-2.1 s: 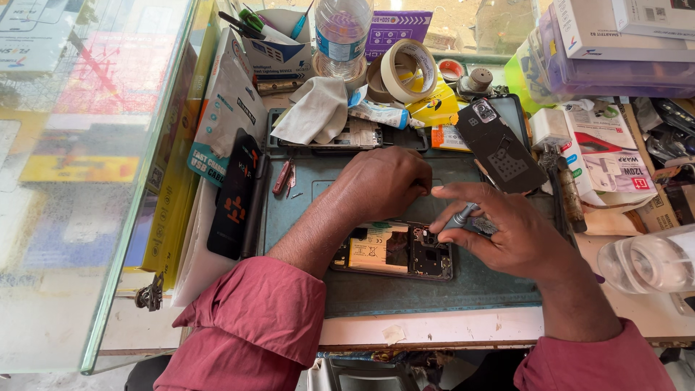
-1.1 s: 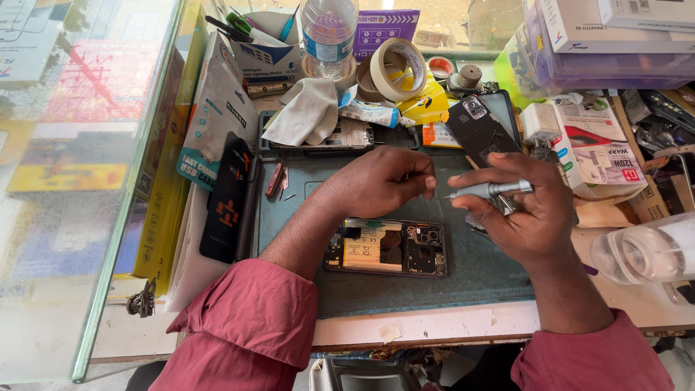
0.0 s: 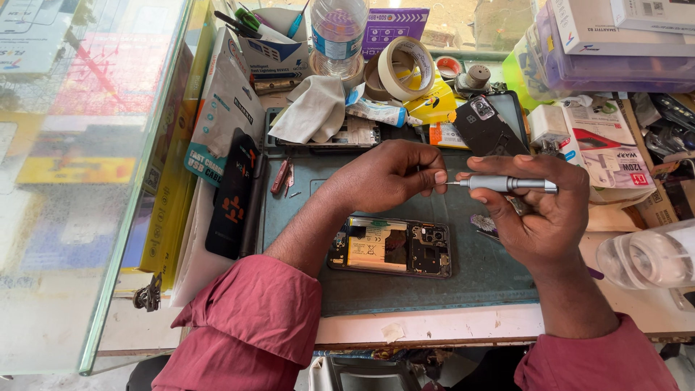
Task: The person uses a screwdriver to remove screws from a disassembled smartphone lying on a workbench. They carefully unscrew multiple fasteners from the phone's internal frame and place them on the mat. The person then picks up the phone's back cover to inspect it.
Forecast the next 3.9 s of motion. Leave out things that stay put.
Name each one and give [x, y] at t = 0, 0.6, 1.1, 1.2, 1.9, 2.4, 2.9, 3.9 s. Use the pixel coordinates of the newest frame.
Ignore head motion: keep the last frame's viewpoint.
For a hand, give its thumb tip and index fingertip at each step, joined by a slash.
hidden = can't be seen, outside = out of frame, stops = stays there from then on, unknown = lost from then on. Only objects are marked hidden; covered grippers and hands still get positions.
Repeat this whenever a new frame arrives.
silver precision screwdriver: [502, 184] [504, 183] [510, 185] [510, 184] [511, 176] [544, 175] [546, 180] [472, 199]
left hand: [445, 180]/[437, 187] [448, 177]/[436, 191] [451, 178]/[442, 198] [449, 179]/[443, 199] [403, 263]/[392, 208] [413, 272]/[399, 225] [413, 218]/[403, 218] [402, 232]/[394, 218]
right hand: [478, 194]/[522, 157] [484, 190]/[530, 157] [488, 193]/[537, 157] [487, 194]/[534, 157] [493, 181]/[538, 150] [526, 173]/[587, 145] [526, 178]/[590, 151] [448, 209]/[464, 171]

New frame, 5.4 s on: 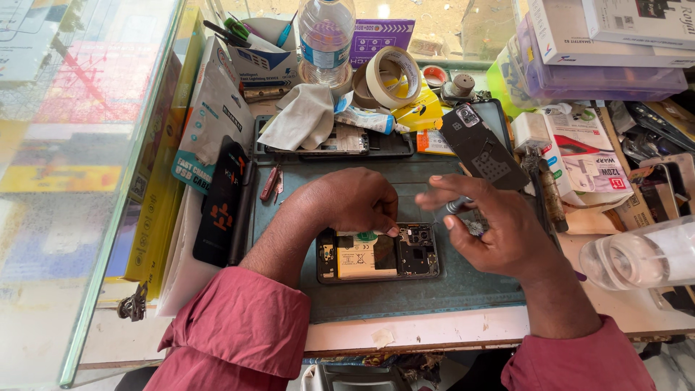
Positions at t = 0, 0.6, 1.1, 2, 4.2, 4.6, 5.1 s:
silver precision screwdriver: [454, 206] [457, 206] [457, 203] [450, 209] [428, 199] stops
right hand: [445, 220]/[439, 181] [435, 222]/[442, 166] [437, 219]/[440, 168] [436, 225]/[434, 176] outside [686, 256]/[690, 256] [685, 259]/outside

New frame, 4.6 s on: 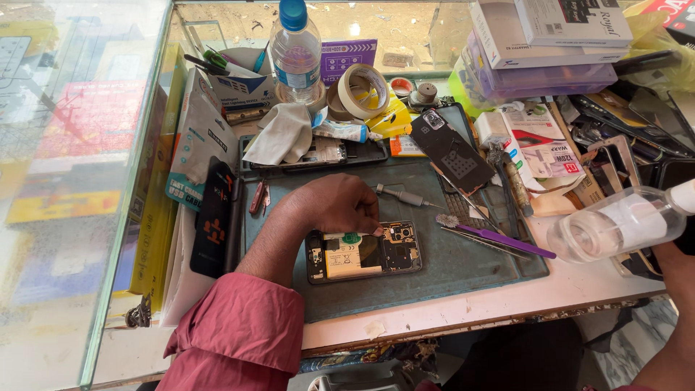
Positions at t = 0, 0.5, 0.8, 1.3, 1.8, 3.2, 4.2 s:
opened smartphone with exposed battery: [364, 253] [364, 253] [364, 253] [364, 253] [362, 254] [355, 241] [363, 237]
left hand: [376, 238]/[368, 225] [375, 236]/[365, 223] [374, 237]/[363, 225] [373, 238]/[364, 227] [376, 237]/[367, 226] [381, 226]/[365, 220] [380, 211]/[376, 214]
right hand: [649, 228]/[654, 228] [646, 230]/[675, 230] [692, 230]/[693, 227] [437, 235]/[443, 225] [415, 239]/[421, 224] [453, 131]/[452, 123] [453, 152]/[459, 142]

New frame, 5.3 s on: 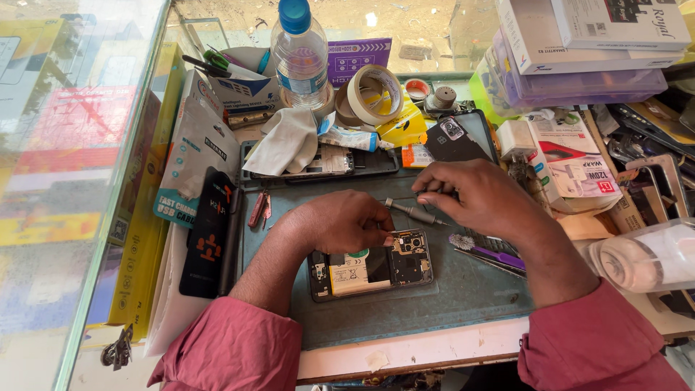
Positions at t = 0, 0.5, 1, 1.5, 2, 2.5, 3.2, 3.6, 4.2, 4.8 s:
black phone back cover: [456, 146] [456, 146] [466, 164] [464, 161] [460, 143] [414, 167] [391, 150] [400, 162] [420, 187] [400, 190]
left hand: [390, 245]/[386, 238] [389, 244]/[385, 234] [384, 244]/[373, 233] [388, 235]/[377, 225] [395, 198]/[383, 187] [366, 151]/[366, 159] [337, 132]/[344, 142] [349, 141]/[353, 149] [373, 165]/[373, 177] [367, 151]/[364, 165]
right hand: [422, 202]/[420, 187] [453, 170]/[451, 158] [463, 175]/[481, 139] [456, 178]/[473, 137] [477, 139]/[490, 102] [450, 161]/[449, 133] [465, 159]/[451, 150] [455, 170]/[443, 160] [445, 177]/[447, 183] [448, 169]/[448, 173]

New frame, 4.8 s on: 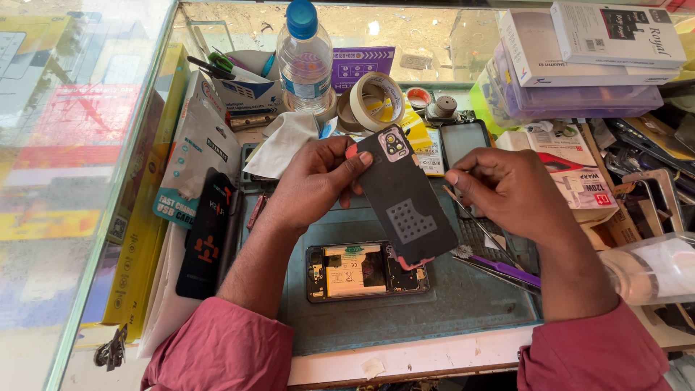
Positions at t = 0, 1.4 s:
black phone back cover: [403, 197] [382, 190]
left hand: [371, 157]/[368, 171] [347, 131]/[356, 144]
right hand: [451, 177]/[450, 181] [476, 275]/[478, 266]

